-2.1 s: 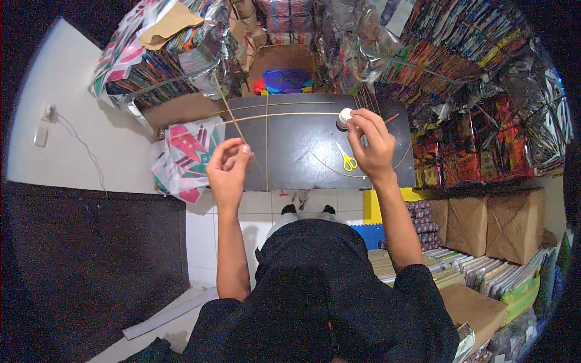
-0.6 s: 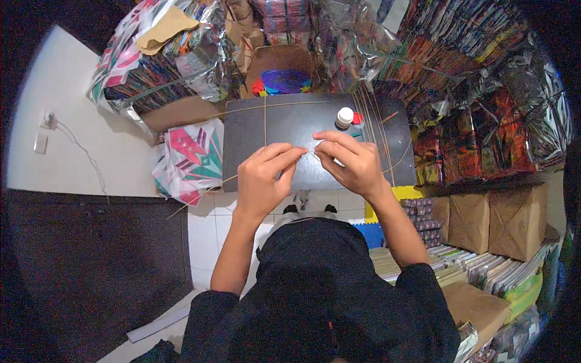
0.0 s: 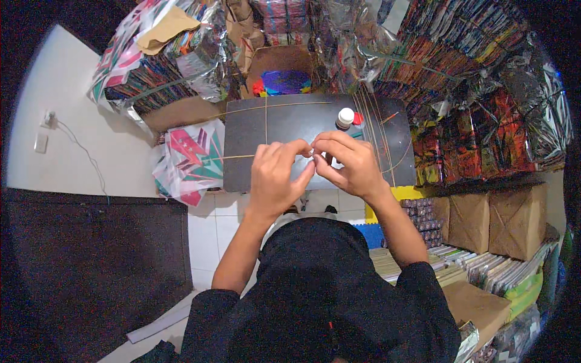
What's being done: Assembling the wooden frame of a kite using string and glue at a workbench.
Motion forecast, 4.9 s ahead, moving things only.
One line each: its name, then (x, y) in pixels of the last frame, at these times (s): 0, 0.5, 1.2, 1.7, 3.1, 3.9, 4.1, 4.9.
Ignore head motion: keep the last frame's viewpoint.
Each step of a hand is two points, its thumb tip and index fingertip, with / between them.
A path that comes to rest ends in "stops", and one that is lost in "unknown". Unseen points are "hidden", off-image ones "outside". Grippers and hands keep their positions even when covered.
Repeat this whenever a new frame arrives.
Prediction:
crossed bamboo kite frame with string: (231, 157) (233, 166) (232, 162) (232, 169) (234, 176) (232, 176) (229, 183) (221, 187)
left hand: (309, 163)/(307, 150) (308, 161)/(310, 153) (304, 159)/(305, 155) (305, 160)/(304, 157) (312, 182)/(310, 178) (307, 179)/(306, 174) (306, 170)/(304, 164) (288, 156)/(286, 151)
right hand: (319, 158)/(318, 148) (321, 157)/(320, 147) (319, 157)/(320, 151) (317, 164)/(317, 156) (326, 174)/(322, 165) (321, 173)/(319, 165) (320, 172)/(319, 163) (327, 155)/(326, 154)

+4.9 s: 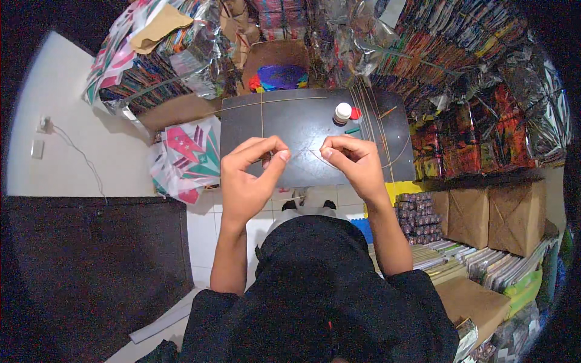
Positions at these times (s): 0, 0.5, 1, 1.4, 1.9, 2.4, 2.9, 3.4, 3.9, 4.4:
crossed bamboo kite frame with string: (216, 188) (224, 184) (227, 183) (227, 184) (227, 181) (226, 180) (228, 181) (229, 182) (230, 186) (231, 188)
left hand: (283, 156)/(281, 150) (296, 157)/(294, 151) (298, 155)/(296, 150) (298, 155)/(296, 150) (295, 157)/(294, 151) (296, 159)/(296, 153) (297, 157)/(296, 152) (303, 160)/(301, 154) (306, 166)/(304, 159) (308, 172)/(311, 158)
right hand: (323, 153)/(322, 151) (317, 152)/(315, 153) (313, 156)/(310, 158) (315, 151)/(314, 152) (328, 149)/(328, 132) (314, 162)/(313, 160) (313, 155)/(310, 157) (314, 155)/(306, 157) (315, 158)/(310, 164) (317, 164)/(310, 170)

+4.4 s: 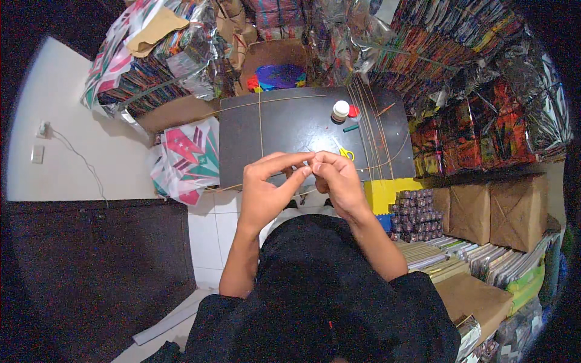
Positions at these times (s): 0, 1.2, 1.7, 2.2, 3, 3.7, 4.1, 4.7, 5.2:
crossed bamboo kite frame with string: (229, 188) (225, 188) (226, 187) (227, 185) (227, 185) (297, 195) (276, 168) (270, 176) (292, 169)
left hand: (306, 171)/(308, 157) (297, 164)/(296, 160) (297, 163)/(295, 158) (299, 167)/(299, 159) (302, 170)/(304, 163) (273, 149)/(272, 144) (213, 131)/(211, 122) (182, 125)/(180, 118) (167, 126)/(168, 123)
right hand: (314, 162)/(308, 169) (313, 163)/(311, 166) (309, 163)/(304, 165) (310, 159)/(303, 162) (310, 164)/(303, 170) (324, 162)/(322, 165) (323, 172)/(323, 175) (288, 190)/(286, 193) (287, 191)/(285, 195)

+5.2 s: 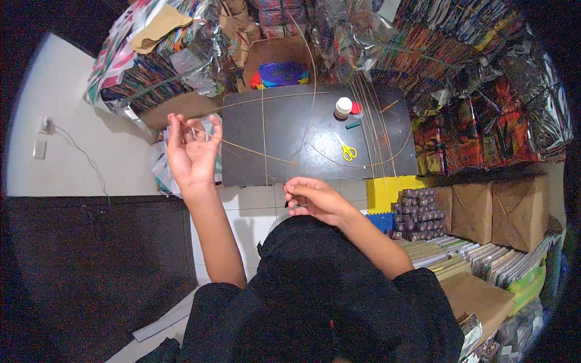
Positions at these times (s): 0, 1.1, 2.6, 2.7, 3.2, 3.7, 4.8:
crossed bamboo kite frame with string: (294, 163) (287, 156) (304, 150) (305, 151) (310, 154) (294, 168) (283, 180)
left hand: (171, 120)/(171, 116) (163, 131)/(165, 131) (179, 136)/(179, 131) (182, 138)/(181, 132) (229, 159)/(230, 154) (290, 165)/(296, 162) (285, 181)/(288, 181)
right hand: (290, 186)/(287, 190) (295, 187)/(288, 190) (304, 162)/(299, 153) (305, 163)/(300, 154) (308, 164)/(304, 156) (295, 184)/(289, 175) (354, 67)/(345, 68)

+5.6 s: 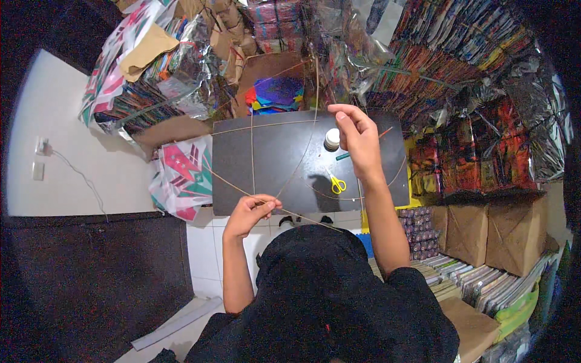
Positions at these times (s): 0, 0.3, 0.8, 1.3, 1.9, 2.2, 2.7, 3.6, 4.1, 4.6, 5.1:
crossed bamboo kite frame with string: (273, 201) (274, 199) (266, 204) (270, 221) (274, 226) (272, 227) (271, 228) (270, 214) (265, 205) (250, 226) (236, 231)
left hand: (274, 204)/(278, 204) (274, 200)/(279, 199) (266, 202)/(272, 197) (270, 221)/(277, 212) (270, 226)/(279, 219) (264, 221)/(281, 220) (262, 221)/(282, 221) (254, 221)/(240, 198) (325, 282)/(329, 275) (313, 276)/(311, 270) (300, 254)/(303, 249)
right hand: (338, 114)/(331, 110) (334, 127)/(331, 121) (311, 172)/(311, 169) (285, 205)/(287, 199) (281, 218)/(282, 212) (281, 217)/(282, 212) (281, 217)/(281, 212) (302, 163)/(302, 161) (297, 152)/(298, 150) (330, 181)/(328, 180) (314, 211)/(312, 209)

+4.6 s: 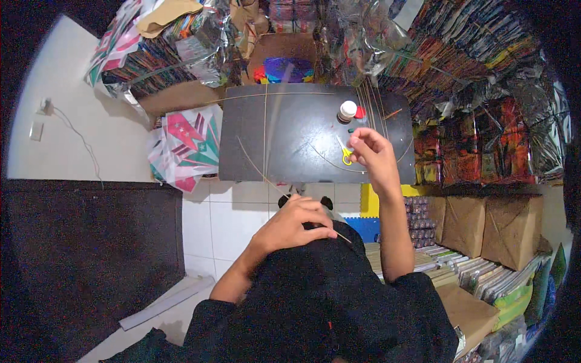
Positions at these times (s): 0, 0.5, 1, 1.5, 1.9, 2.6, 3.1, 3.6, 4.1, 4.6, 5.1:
crossed bamboo kite frame with string: (268, 180) (252, 184) (241, 181) (238, 179) (230, 178) (217, 189) (220, 196) (225, 193) (229, 176) stops
left hand: (330, 236)/(329, 231) (319, 211)/(321, 206) (313, 187)/(316, 184) (317, 181)/(318, 177) (316, 179)/(318, 171) (313, 183)/(314, 175) (310, 183)/(310, 179) (309, 182)/(309, 178) (309, 190)/(306, 185) (304, 185)/(303, 180) (301, 188)/(300, 184)
right hand: (353, 139)/(350, 138) (336, 166)/(334, 164) (328, 174)/(326, 173) (327, 176)/(324, 174) (325, 179)/(322, 175) (320, 181)/(319, 180) (317, 183)/(316, 181) (322, 187)/(322, 182) (318, 182)/(320, 176) (312, 188)/(310, 190) (311, 181)/(312, 176)

